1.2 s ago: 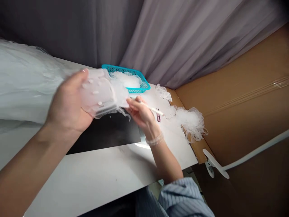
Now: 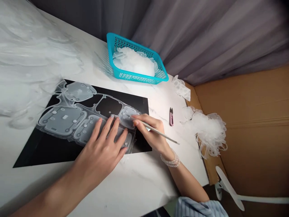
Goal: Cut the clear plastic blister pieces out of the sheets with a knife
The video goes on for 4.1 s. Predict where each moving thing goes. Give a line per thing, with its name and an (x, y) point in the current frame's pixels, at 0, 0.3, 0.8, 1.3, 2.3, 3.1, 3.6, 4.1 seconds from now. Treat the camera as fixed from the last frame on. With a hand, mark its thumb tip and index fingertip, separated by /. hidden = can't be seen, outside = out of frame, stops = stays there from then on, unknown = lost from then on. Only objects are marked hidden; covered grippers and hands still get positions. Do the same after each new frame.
white-handled craft knife: (156, 131) (158, 119) (151, 140) (151, 159) (175, 99) (179, 104) (190, 105) hidden
clear plastic blister sheet: (88, 118) (88, 117) (89, 117) (88, 117) (86, 116) (89, 112) (86, 112) (89, 113)
clear plastic blister piece: (129, 117) (129, 117) (129, 117) (129, 117) (145, 102) (159, 97) (153, 100) (118, 126)
left hand: (125, 144)/(126, 129) (125, 144)/(125, 131) (125, 145)/(125, 130) (124, 145)/(126, 131) (123, 146)/(125, 130) (120, 147)/(128, 130) (130, 129)/(131, 123) (131, 123)/(129, 118)
right hand: (136, 118)/(132, 114) (139, 111)/(134, 111) (130, 133)/(126, 132) (133, 137)/(131, 142) (160, 94)/(155, 93) (172, 100)/(171, 95) (176, 95)/(170, 93) unknown

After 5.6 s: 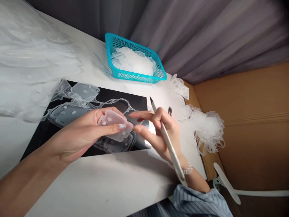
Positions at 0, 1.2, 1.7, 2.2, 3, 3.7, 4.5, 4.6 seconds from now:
white-handled craft knife: (167, 140) (179, 126) (176, 102) (161, 92) (163, 98) (162, 115) (154, 141) (158, 135)
clear plastic blister sheet: (88, 108) (88, 108) (88, 108) (97, 123) (109, 106) (103, 102) (97, 124) (96, 126)
clear plastic blister piece: (115, 125) (126, 122) (140, 90) hidden hidden hidden hidden hidden
clear plastic blister piece: (119, 143) (119, 143) (119, 143) (119, 143) (119, 143) (119, 143) (135, 119) (138, 120)
left hand: (129, 123)/(127, 124) (124, 114)/(132, 117) (107, 100)/(111, 99) (82, 90)/(75, 80) (85, 68)/(69, 45) (127, 142)/(127, 123) unknown
right hand: (136, 122)/(159, 129) (144, 113)/(164, 115) (150, 84)/(164, 90) (146, 85)/(158, 87) (159, 86)/(160, 90) (145, 105)/(138, 101) (149, 129)/(146, 136) (153, 127)/(151, 131)

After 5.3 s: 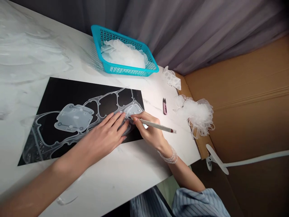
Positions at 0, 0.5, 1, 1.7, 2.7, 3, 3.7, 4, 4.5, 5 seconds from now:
white-handled craft knife: (153, 125) (149, 125) (134, 149) (179, 104) (180, 109) (187, 105) (157, 139) (156, 142) (154, 144) (161, 130)
clear plastic blister piece: (134, 110) (134, 110) (134, 110) (150, 106) (165, 104) (157, 104) (121, 124) (121, 127) stops
left hand: (124, 134)/(128, 120) (123, 135)/(128, 121) (123, 135)/(126, 123) (121, 135)/(127, 122) (120, 134)/(126, 123) (130, 129)/(131, 125) (133, 122)/(130, 115) (131, 124)/(130, 115) (132, 127)/(129, 115) (134, 127)/(134, 121)
right hand: (134, 118)/(129, 118) (131, 119)/(126, 120) (130, 128)/(123, 125) (162, 101)/(158, 98) (176, 104)/(177, 100) (174, 99)/(170, 97) (132, 123)/(150, 123) (134, 126)/(151, 129) (137, 128)/(150, 137) (148, 114)/(159, 123)

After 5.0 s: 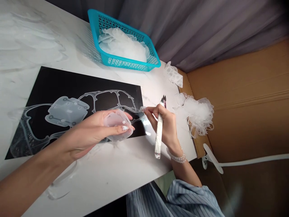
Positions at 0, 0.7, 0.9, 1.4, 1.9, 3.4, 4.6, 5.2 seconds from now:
white-handled craft knife: (159, 128) (180, 158) (181, 156) (167, 119) (150, 57) (132, 122) (108, 149) (133, 123)
clear plastic blister sheet: (77, 118) (77, 118) (77, 118) (77, 118) (92, 123) (85, 116) (84, 115) (82, 115)
clear plastic blister piece: (118, 125) (118, 128) (118, 128) (118, 108) hidden hidden hidden hidden
left hand: (131, 124)/(132, 118) (128, 120)/(127, 120) (129, 121)/(131, 115) (114, 99)/(112, 92) (97, 95)/(93, 84) (104, 136)/(109, 118) (100, 141)/(107, 123) (101, 141)/(111, 121)
right hand: (146, 112)/(157, 121) (137, 126)/(164, 136) (138, 125)/(163, 133) (135, 94)/(155, 102) (137, 54)/(148, 58) (111, 118)/(106, 116) (106, 124)/(100, 114) (113, 113)/(105, 110)

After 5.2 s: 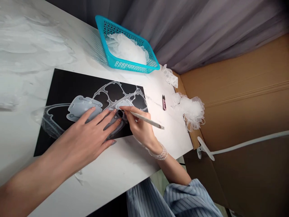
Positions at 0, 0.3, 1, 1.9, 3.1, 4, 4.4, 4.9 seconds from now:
white-handled craft knife: (144, 119) (176, 104) (182, 102) (160, 101) (156, 77) (149, 91) (134, 98) (130, 109)
clear plastic blister sheet: (95, 115) (96, 115) (108, 116) (90, 106) (106, 119) (107, 107) (106, 103) (114, 96)
clear plastic blister piece: (124, 105) (149, 102) (156, 102) (137, 113) hidden hidden hidden hidden
left hand: (113, 138)/(121, 119) (113, 137)/(122, 119) (121, 112)/(121, 111) (123, 112)/(124, 112) (93, 98)/(90, 89) (109, 98)/(108, 91) (101, 113)/(108, 95) (79, 79)/(103, 72)
right hand: (126, 111)/(118, 109) (160, 98)/(159, 96) (173, 98)/(175, 92) (153, 99)/(151, 94) (149, 70)/(149, 79) (145, 81)/(150, 85) (124, 92)/(126, 94) (128, 103)/(129, 103)

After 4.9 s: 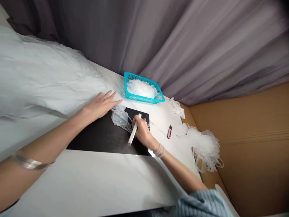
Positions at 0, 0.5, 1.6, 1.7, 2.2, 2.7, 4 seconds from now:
white-handled craft knife: (134, 130) (149, 146) (135, 126) (135, 125) (129, 125) (129, 126) (125, 145)
clear plastic blister sheet: (124, 119) (127, 124) (117, 126) (116, 127) (115, 125) stops
left hand: (106, 105)/(122, 101) (121, 136)/(131, 133) (115, 145)/(118, 129) (115, 146)/(118, 129) (116, 150)/(115, 131) (116, 148)/(112, 129) (114, 143)/(111, 129)
right hand: (133, 126)/(134, 125) (143, 143)/(147, 142) (122, 118)/(118, 112) (120, 120)/(115, 116) (113, 125)/(109, 126) (113, 126)/(109, 127) (116, 132)/(108, 128)

